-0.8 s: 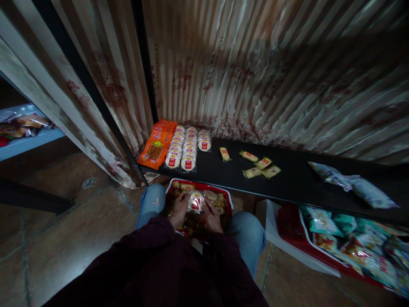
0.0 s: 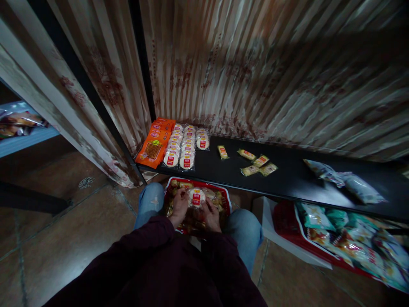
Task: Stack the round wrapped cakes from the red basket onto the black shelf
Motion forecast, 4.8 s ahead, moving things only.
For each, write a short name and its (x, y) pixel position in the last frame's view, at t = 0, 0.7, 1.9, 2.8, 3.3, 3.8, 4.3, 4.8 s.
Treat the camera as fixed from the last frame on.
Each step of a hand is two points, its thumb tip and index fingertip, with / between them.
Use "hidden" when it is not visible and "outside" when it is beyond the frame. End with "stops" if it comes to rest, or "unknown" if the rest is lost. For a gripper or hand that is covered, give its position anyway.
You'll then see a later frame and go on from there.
round white wrapped cake with red label: (196, 198) (197, 196) (194, 199) (199, 200) (198, 198) (205, 193) stops
left hand: (187, 194)/(187, 190) (195, 201)/(196, 195) (191, 195)/(191, 194) (197, 197)/(195, 197) (198, 195)/(196, 195) (201, 197)/(201, 195) stops
right hand: (203, 201)/(202, 197) (202, 201)/(202, 196) (202, 201)/(201, 197) (207, 197)/(207, 194) (204, 200)/(201, 195) (207, 199)/(205, 193) (217, 196)/(211, 194) unknown

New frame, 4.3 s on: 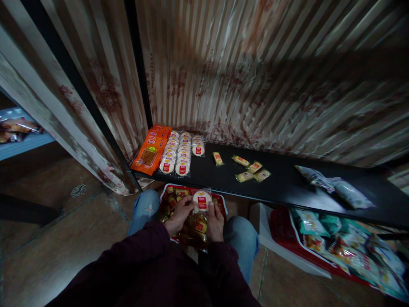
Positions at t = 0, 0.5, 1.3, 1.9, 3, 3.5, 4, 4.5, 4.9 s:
round white wrapped cake with red label: (202, 201) (200, 202) (204, 193) (205, 186) (205, 172) (205, 168) (204, 164) (203, 160) (202, 158)
left hand: (198, 204)/(196, 201) (196, 203)/(195, 199) (195, 198)/(197, 191) (196, 190)/(197, 185) (194, 179)/(198, 174) (198, 178)/(199, 170) (200, 176)/(200, 166) (201, 173)/(200, 163) (201, 171)/(200, 160)

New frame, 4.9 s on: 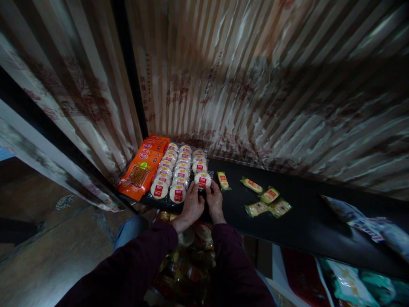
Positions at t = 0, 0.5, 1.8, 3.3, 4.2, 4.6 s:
left hand: (200, 199)/(200, 184) (200, 197)/(198, 183) (202, 189)/(200, 180) (204, 187)/(204, 179) (205, 202)/(206, 194) (205, 219)/(206, 209)
right hand: (208, 186)/(208, 180) (207, 184)/(208, 179) (206, 181)/(208, 176) (206, 182)/(209, 173) (207, 196)/(210, 185) (207, 210)/(206, 197)

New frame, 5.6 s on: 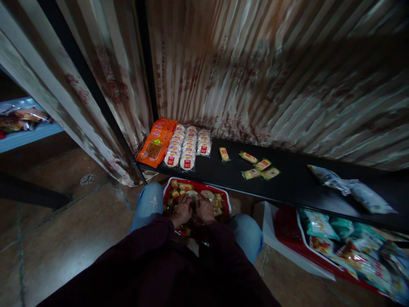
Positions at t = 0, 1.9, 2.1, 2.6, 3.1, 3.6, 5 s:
round white wrapped cake with red label: (192, 197) (199, 196) (201, 194) (202, 197) (202, 196) (201, 196) (197, 194)
left hand: (189, 209)/(192, 198) (193, 199)/(194, 196) (197, 199)/(196, 198) (196, 194)/(195, 197) (198, 199)/(197, 202) (198, 200)/(197, 202) (197, 196)/(197, 197)
right hand: (199, 202)/(196, 195) (206, 197)/(207, 194) (209, 195)/(209, 193) (208, 193)/(209, 191) (209, 191)/(208, 191) (207, 195)/(207, 195) (200, 200)/(201, 193)

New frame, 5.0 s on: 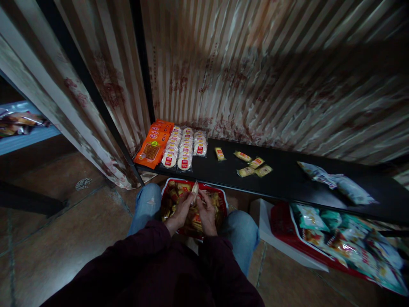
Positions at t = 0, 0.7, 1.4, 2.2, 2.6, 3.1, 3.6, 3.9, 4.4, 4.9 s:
round white wrapped cake with red label: (195, 192) (196, 193) (194, 193) (194, 193) (195, 193) (197, 195) (199, 194) (203, 195) (207, 194) (207, 195)
right hand: (198, 197)/(198, 191) (199, 197)/(205, 189) (201, 198)/(203, 191) (199, 197)/(202, 190) (201, 197)/(204, 191) (203, 199)/(205, 193) (205, 199)/(204, 193) (208, 199)/(204, 194) (208, 198)/(205, 194) unknown

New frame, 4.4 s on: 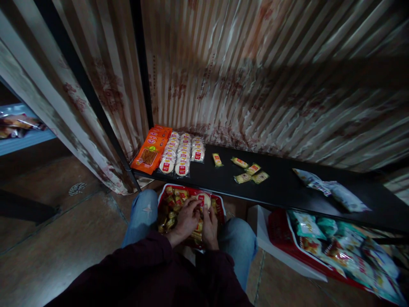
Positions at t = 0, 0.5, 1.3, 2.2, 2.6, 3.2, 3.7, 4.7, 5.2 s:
round white wrapped cake with red label: (204, 201) (204, 202) (202, 203) (195, 207) (195, 199) (198, 195) (199, 190) (202, 177) (204, 170)
left hand: (198, 213)/(203, 204) (196, 211)/(202, 205) (191, 209)/(194, 200) (189, 207)/(190, 202) (190, 203)/(187, 200) (193, 200)/(190, 198) (192, 196)/(192, 195) (193, 185)/(193, 180) (197, 183)/(199, 174)

